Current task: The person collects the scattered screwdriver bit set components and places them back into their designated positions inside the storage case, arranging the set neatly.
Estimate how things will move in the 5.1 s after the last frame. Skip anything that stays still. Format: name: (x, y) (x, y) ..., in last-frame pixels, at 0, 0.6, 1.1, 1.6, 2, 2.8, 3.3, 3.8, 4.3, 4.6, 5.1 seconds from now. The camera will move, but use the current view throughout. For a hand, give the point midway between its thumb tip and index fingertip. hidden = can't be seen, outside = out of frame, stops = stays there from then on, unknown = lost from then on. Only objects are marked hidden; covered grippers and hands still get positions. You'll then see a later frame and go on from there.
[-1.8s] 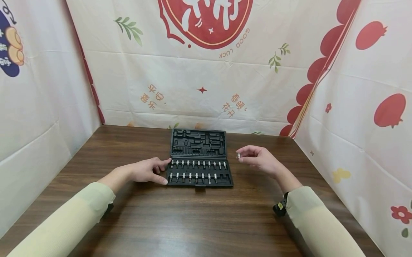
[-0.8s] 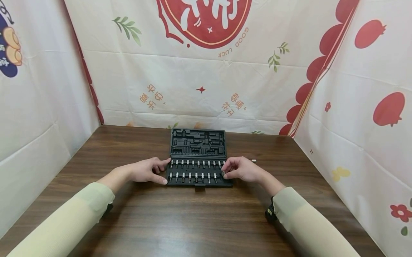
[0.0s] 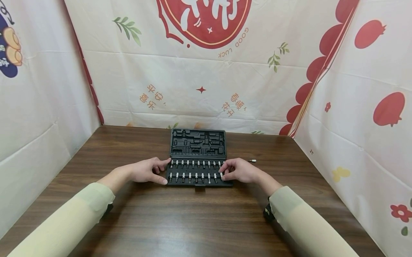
right hand: (228, 176) (227, 174) (226, 173) (226, 174) (226, 174) (226, 173) (226, 173) (230, 170) (247, 160) (258, 156) (262, 158)

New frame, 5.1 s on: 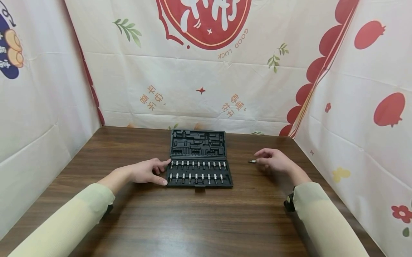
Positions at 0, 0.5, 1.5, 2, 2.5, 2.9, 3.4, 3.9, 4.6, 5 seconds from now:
silver screwdriver socket bit: (253, 161) (253, 161) (253, 161) (253, 158) (251, 151) (250, 149) (251, 146) (241, 153) (231, 171) (229, 175)
right hand: (262, 159) (259, 161) (260, 162) (258, 158) (255, 152) (253, 149) (257, 146) (247, 154) (237, 171) (236, 175)

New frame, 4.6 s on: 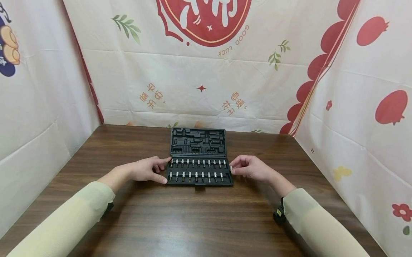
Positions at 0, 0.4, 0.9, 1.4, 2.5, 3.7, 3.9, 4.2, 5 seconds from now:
right hand: (237, 169) (236, 173) (234, 175) (233, 172) (232, 172) (232, 172) (232, 172) (232, 172) (240, 137)

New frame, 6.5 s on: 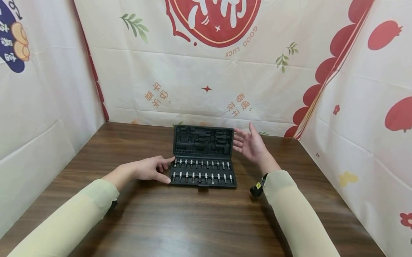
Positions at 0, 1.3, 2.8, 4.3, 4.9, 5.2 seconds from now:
black plastic bit storage case: (203, 157) (204, 161) (204, 169) stops
left hand: (179, 168) (180, 169) (186, 146) (193, 167) (194, 171) unknown
right hand: (248, 125) (251, 135) (247, 151) (224, 172) unknown

